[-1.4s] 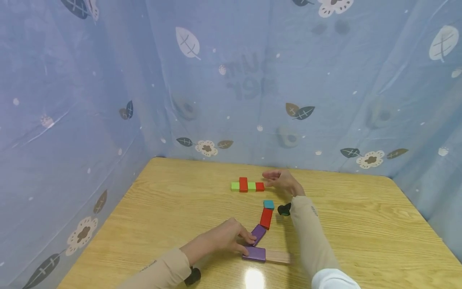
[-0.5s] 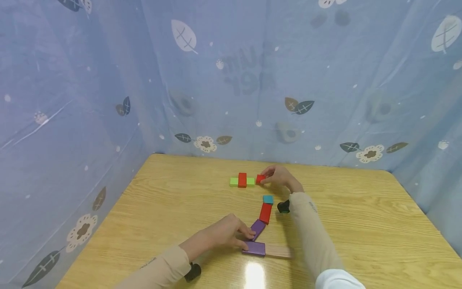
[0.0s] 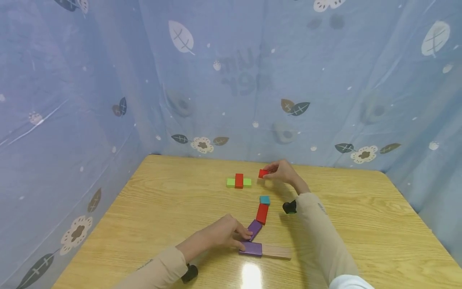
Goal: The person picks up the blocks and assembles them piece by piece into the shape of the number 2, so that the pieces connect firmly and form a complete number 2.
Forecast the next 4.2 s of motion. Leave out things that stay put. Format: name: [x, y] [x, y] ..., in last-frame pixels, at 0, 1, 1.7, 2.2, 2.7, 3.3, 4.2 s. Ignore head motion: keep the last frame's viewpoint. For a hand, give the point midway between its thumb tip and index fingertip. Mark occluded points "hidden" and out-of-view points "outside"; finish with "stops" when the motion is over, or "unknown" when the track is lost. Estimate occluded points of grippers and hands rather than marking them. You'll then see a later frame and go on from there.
small red square block: [263, 173] [259, 193] [260, 192] stops
lime green square block: [248, 182] [248, 182] [248, 182] [248, 182] [248, 182] [248, 182] [259, 169]
right hand: [266, 175] [261, 195] [263, 193] [265, 193] [267, 189] [250, 173] [263, 172]

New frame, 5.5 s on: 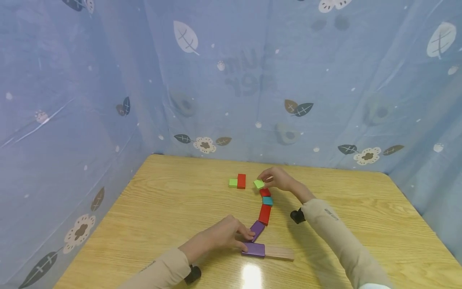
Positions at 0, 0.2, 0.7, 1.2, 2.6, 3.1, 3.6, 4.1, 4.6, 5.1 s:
right hand: [262, 184] [263, 184] [262, 184] [263, 184] [287, 182] [297, 231] [298, 259] [291, 257] stops

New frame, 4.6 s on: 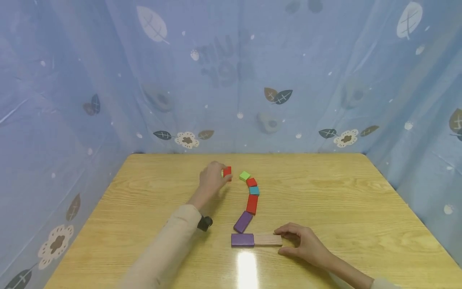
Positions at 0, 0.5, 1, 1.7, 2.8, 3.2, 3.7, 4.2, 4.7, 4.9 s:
red rectangular block: [227, 173] [229, 173] [232, 166] [229, 184] [230, 181] stops
left hand: [232, 176] [230, 175] [232, 170] [227, 189] [228, 186] [228, 184] [230, 183] [231, 183] [231, 183] [233, 173]

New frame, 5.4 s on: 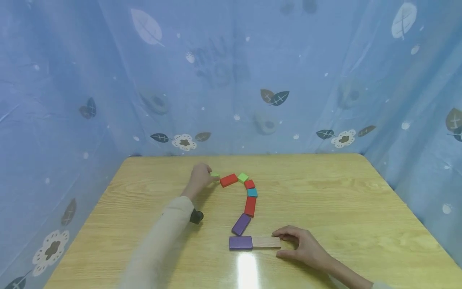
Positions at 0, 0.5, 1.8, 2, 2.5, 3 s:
lime green square block: [214, 176] [216, 178] [214, 189] [218, 189] stops
left hand: [214, 179] [216, 180] [215, 195] [219, 194] stops

